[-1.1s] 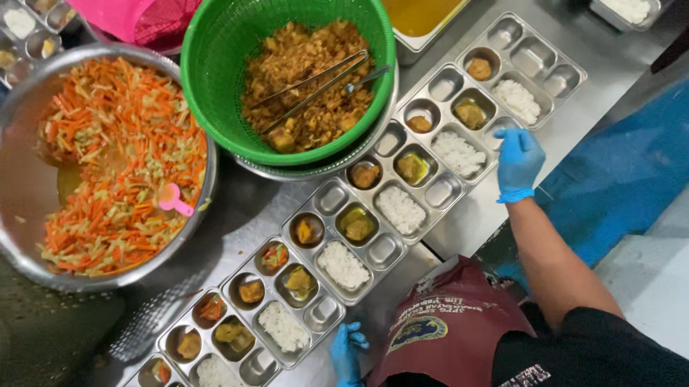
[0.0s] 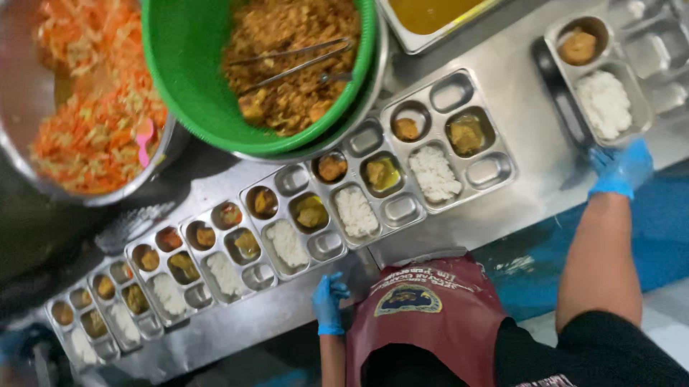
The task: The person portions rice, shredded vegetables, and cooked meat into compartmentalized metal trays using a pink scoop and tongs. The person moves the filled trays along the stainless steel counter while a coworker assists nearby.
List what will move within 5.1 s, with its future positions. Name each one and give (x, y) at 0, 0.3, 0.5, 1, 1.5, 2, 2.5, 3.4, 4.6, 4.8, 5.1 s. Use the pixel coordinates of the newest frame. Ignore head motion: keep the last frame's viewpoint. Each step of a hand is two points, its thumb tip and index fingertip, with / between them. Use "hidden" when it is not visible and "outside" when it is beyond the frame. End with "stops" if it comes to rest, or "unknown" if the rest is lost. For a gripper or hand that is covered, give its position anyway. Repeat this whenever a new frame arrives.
pink plastic scoop: (144, 140) (144, 140) (144, 140) (150, 130) (163, 128) (152, 129) (154, 120) (142, 126) (302, 165) (319, 159) (275, 170)
metal compartment tray: (229, 254) (229, 254) (229, 254) (229, 254) (229, 254) (229, 254) (229, 254) (229, 254) (229, 254) (228, 254) (216, 263)
metal compartment tray: (169, 275) (169, 275) (169, 275) (169, 275) (169, 275) (169, 275) (169, 275) (169, 275) (169, 275) (168, 278) (156, 288)
metal compartment tray: (127, 303) (127, 303) (127, 303) (127, 303) (127, 303) (127, 303) (127, 303) (127, 303) (127, 303) (119, 310) (108, 320)
left hand: (324, 274)/(341, 272) (339, 279)/(355, 277) (334, 282)/(349, 280) (294, 323)/(309, 316) (285, 322)/(299, 317) (281, 315)/(295, 312) (277, 317)/(292, 313) (270, 313)/(286, 310) (318, 248)/(335, 244) (319, 246)/(338, 243) (308, 257)/(324, 255)
right hand: (644, 131)/(637, 129) (504, 158)/(499, 144) (370, 166)/(358, 159) (164, 137)/(169, 119) (174, 123)/(170, 110) (167, 124)/(165, 112) (165, 119)/(164, 103) (161, 118)/(167, 103) (341, 158)/(329, 156) (349, 161)/(345, 151) (310, 171)/(306, 159)

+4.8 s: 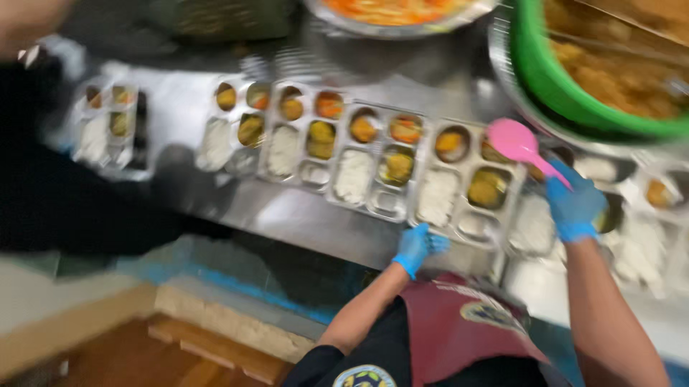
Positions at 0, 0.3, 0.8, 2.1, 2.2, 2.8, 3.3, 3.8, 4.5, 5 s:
pink plastic scoop: (524, 148) (487, 126) outside outside outside outside outside outside outside outside
metal compartment tray: (465, 183) (439, 178) (392, 169) (373, 161) stops
metal compartment tray: (378, 161) (353, 159) (312, 147) (299, 141) stops
metal compartment tray: (304, 137) (281, 135) (246, 127) (233, 121) stops
metal compartment tray: (235, 127) (215, 127) (182, 118) (169, 113) stops
left hand: (430, 216)/(445, 226) (408, 217)/(421, 225) (363, 216)/(377, 225) (363, 226)/(374, 242) (364, 224)/(375, 240) (366, 225)/(377, 241) (363, 221)/(375, 237) (363, 220)/(374, 237) (370, 225)/(379, 244) (398, 226)/(402, 244)
right hand: (549, 172)/(552, 160) (521, 153)/(522, 139) outside outside outside outside outside outside outside outside

